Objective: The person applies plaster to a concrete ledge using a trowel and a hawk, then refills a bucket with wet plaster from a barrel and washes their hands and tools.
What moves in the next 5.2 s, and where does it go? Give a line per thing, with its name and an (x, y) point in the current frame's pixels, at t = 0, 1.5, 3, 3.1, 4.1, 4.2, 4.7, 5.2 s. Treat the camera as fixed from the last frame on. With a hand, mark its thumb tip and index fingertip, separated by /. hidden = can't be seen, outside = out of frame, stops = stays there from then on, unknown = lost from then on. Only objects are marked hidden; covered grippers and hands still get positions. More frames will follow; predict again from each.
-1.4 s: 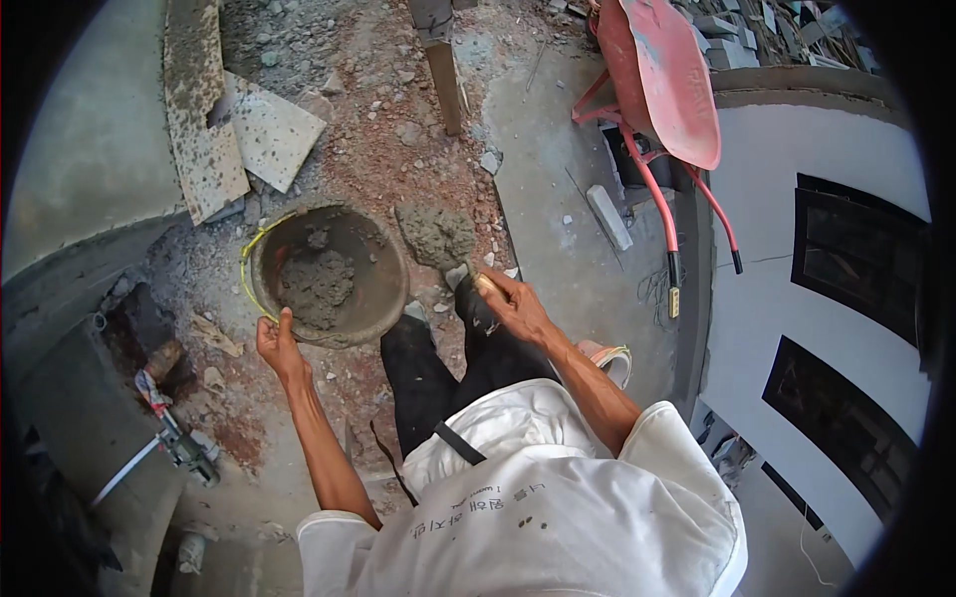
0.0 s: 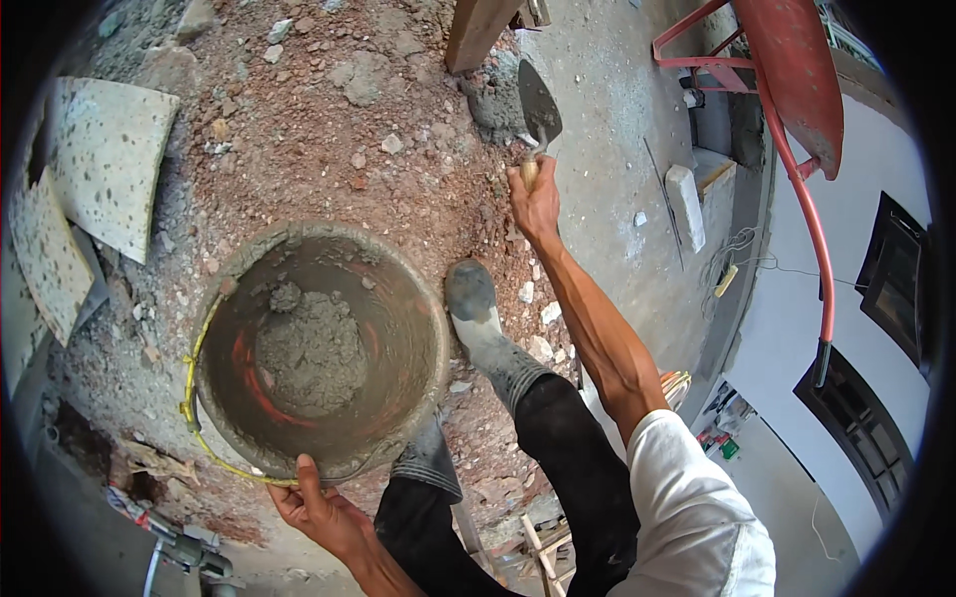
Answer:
mortar bucket with yellow handle: (318, 354) (358, 344) hidden hidden (310, 550) (307, 467) (319, 349) (314, 346)
steel trowel with wooden handle: (538, 125) (551, 125) hidden hidden (595, 295) (580, 245) (526, 104) (538, 190)
left hand: (299, 458)/(290, 455) (339, 453)/(323, 447) unknown
right hand: (516, 163)/(538, 153) (560, 162)/(569, 177) unknown

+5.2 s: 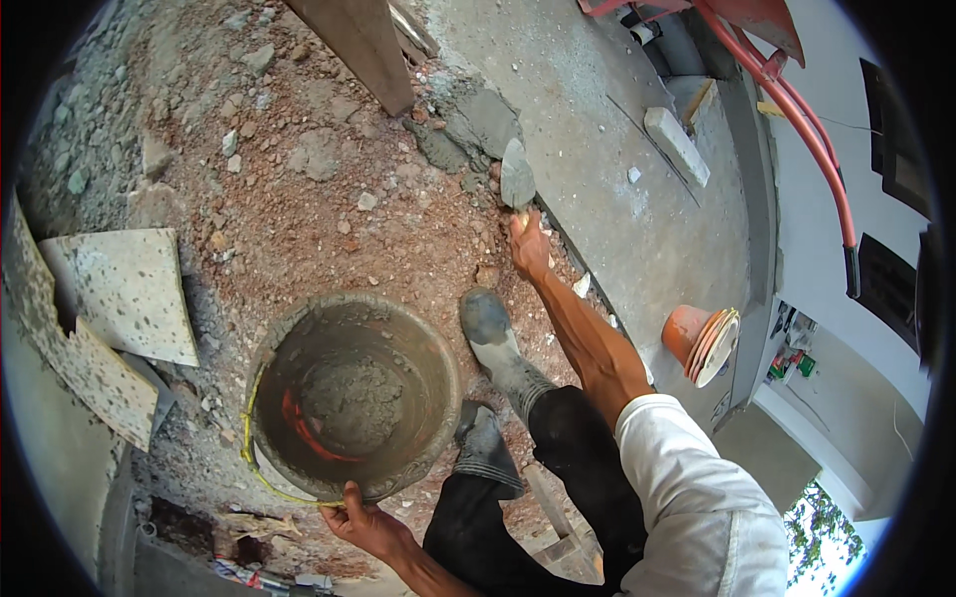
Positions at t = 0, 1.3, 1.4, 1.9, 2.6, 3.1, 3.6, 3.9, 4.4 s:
mortar bucket with yellow handle: (354, 397) (386, 482) (377, 534) hidden hidden hidden outside outside outside
steel trowel with wooden handle: (518, 188) (602, 312) (631, 354) outside hidden hidden hidden hidden outside
left hand: (347, 482)/(335, 480) (401, 538)/(387, 533) (392, 572)/(390, 571) unknown
right hand: (515, 213)/(529, 212) (624, 345)/(626, 329) (660, 414)/(659, 384) outside unknown

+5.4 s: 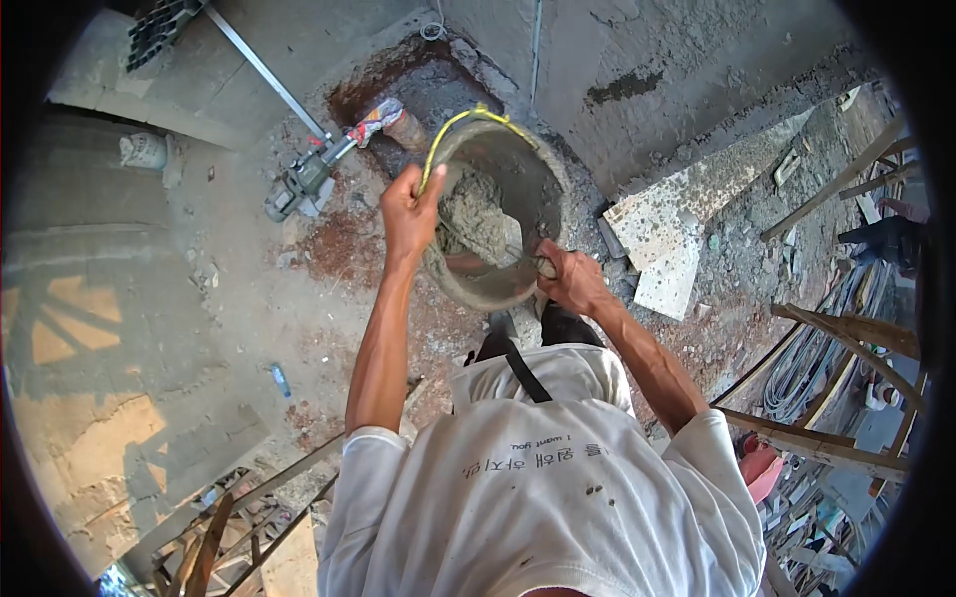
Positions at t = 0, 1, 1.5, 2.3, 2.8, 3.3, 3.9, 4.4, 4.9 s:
mortar bucket with yellow handle: (494, 213) (419, 300) (463, 196) (495, 231) (462, 231) (396, 300) (426, 286) (491, 194) (520, 224)
steel trowel with wooden handle: (503, 245) (663, 143) (490, 211) (487, 285) (512, 219) (453, 304) (570, 217) (505, 195) (480, 258)
left hand: (445, 163)/(424, 194) (374, 297)/(373, 327) (398, 159)/(378, 196) (519, 189)/(496, 197) (406, 193)/(398, 225) (347, 318)/(351, 347) (379, 284)/(381, 311) (471, 148)/(446, 181) (502, 160)/(463, 181)
right hand: (539, 272)/(538, 247) (683, 145)/(689, 144) (525, 210)/(514, 189) (496, 293)/(501, 295) (542, 256)/(545, 233) (523, 305)/(514, 298) (612, 223)/(611, 220) (533, 217)/(525, 197) (513, 284)/(517, 263)

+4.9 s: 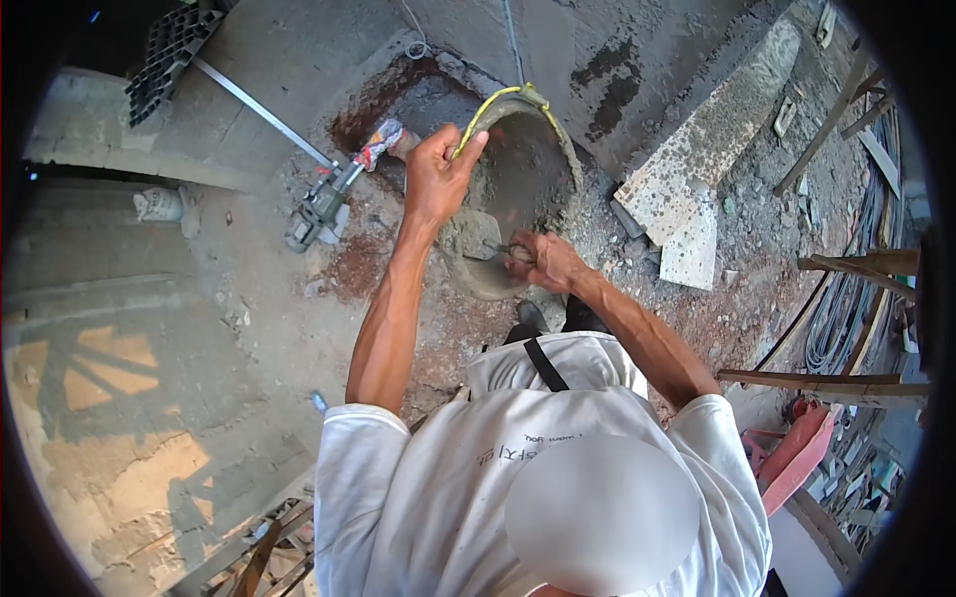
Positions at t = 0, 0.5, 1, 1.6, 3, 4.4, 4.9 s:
mortar bucket with yellow handle: (511, 194) (462, 227) (426, 342) (441, 259) (399, 213) (423, 249) (401, 364)
steel trowel with wooden handle: (487, 242) (520, 210) (496, 247) (526, 211) (462, 180) (488, 236) (513, 255)
left hand: (482, 138)/(450, 163) (399, 217)/(398, 247) (388, 361)/(399, 368) (391, 271)/(399, 297) (345, 185)/(339, 228) (353, 249)/(362, 272) (356, 381)/(371, 394)
right hand: (523, 261)/(523, 242) (565, 235)/(556, 214) (550, 229)/(542, 235) (569, 216)/(568, 205) (508, 232)/(509, 214) (538, 267)/(529, 240) (550, 230)/(542, 241)

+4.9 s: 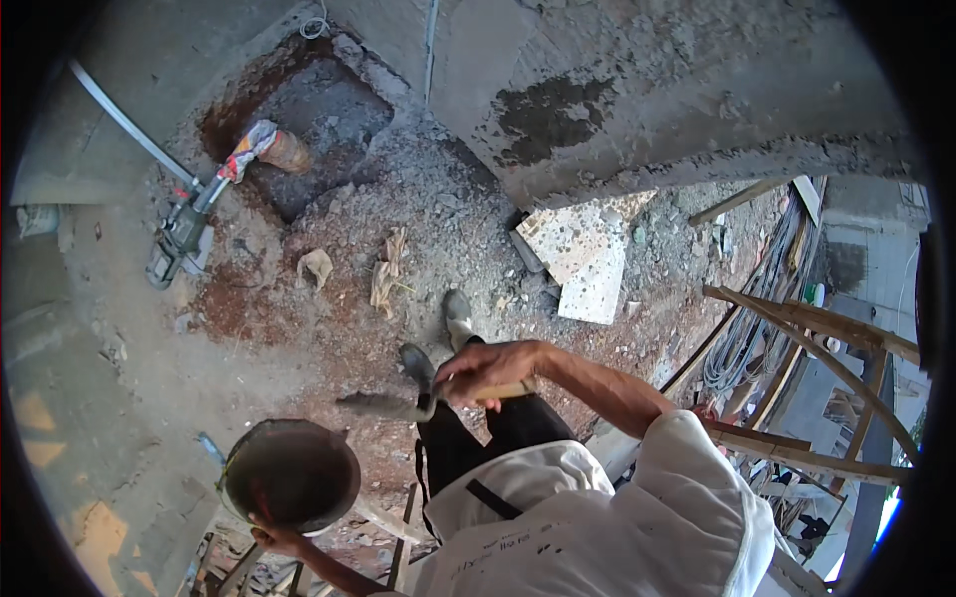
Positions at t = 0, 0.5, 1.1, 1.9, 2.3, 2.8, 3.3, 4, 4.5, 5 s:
mortar bucket with yellow handle: (290, 476) (318, 403) (259, 494) (228, 579) (272, 585) (249, 488) (281, 465) (425, 361) (717, 360) (805, 334)
steel trowel with wooden handle: (408, 406) (449, 327) (236, 423) (270, 467) (276, 413) (302, 467) (398, 487) (663, 434) (701, 366) (802, 351)
left hand: (251, 507)/(269, 513) (261, 422)/(278, 446) (127, 475)/(142, 499) (122, 572)/(143, 584) (196, 570)/(197, 590) (143, 494)/(166, 521) (229, 492)/(249, 510) (386, 367)/(378, 369) (715, 346)/(721, 329) (808, 318)/(809, 314)
right hand: (457, 378)/(443, 378) (514, 350)/(513, 332) (353, 430)/(307, 421) (358, 478)/(314, 456) (326, 432)/(320, 408) (395, 491)/(375, 462) (500, 477)/(471, 456) (645, 459)/(646, 451) (696, 385)/(704, 370) (794, 376)/(783, 361)

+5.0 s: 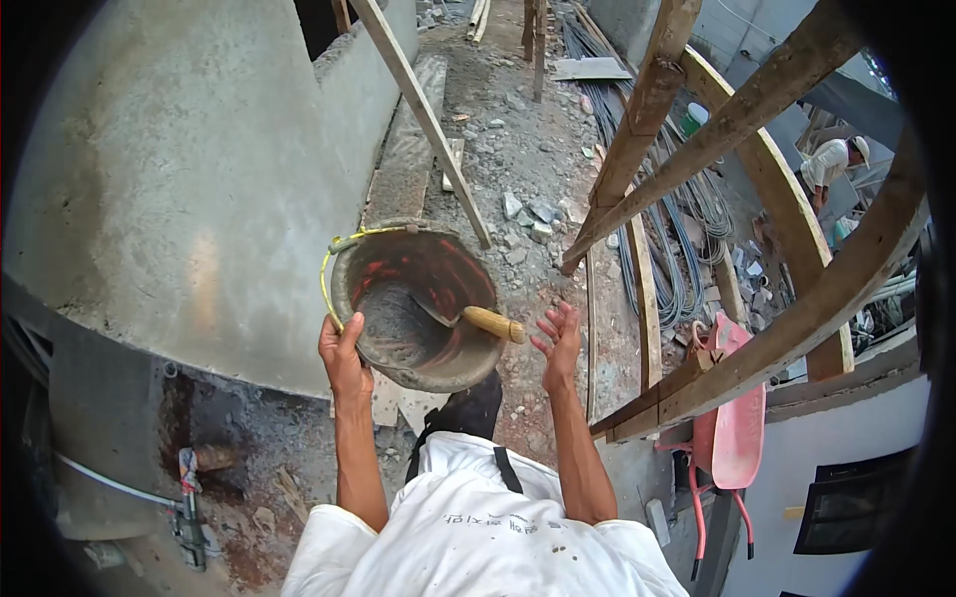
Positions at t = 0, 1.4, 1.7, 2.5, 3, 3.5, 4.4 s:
mortar bucket with yellow handle: (415, 309) (550, 92) (545, 110) (586, 145) (618, 99) (628, 73) (601, 30)
steel trowel with wooden handle: (460, 313) (557, 99) (552, 114) (592, 144) (617, 104) (625, 76) (603, 33)
wooden plastering float: (453, 164) (453, 164) (453, 164) (472, 114) (497, 48) (560, 21) outside
left hand: (360, 313)/(355, 309) (481, 122)/(478, 124) (475, 145)/(469, 146) (478, 108)/(474, 111) (502, 48)/(499, 46) (560, 20)/(560, 17) outside
right hand: (570, 307)/(558, 301) (556, 103)/(556, 104) (554, 117)/(552, 119) (590, 141)/(590, 147) (611, 103)/(611, 105) (621, 75)/(622, 78) (601, 33)/(602, 34)

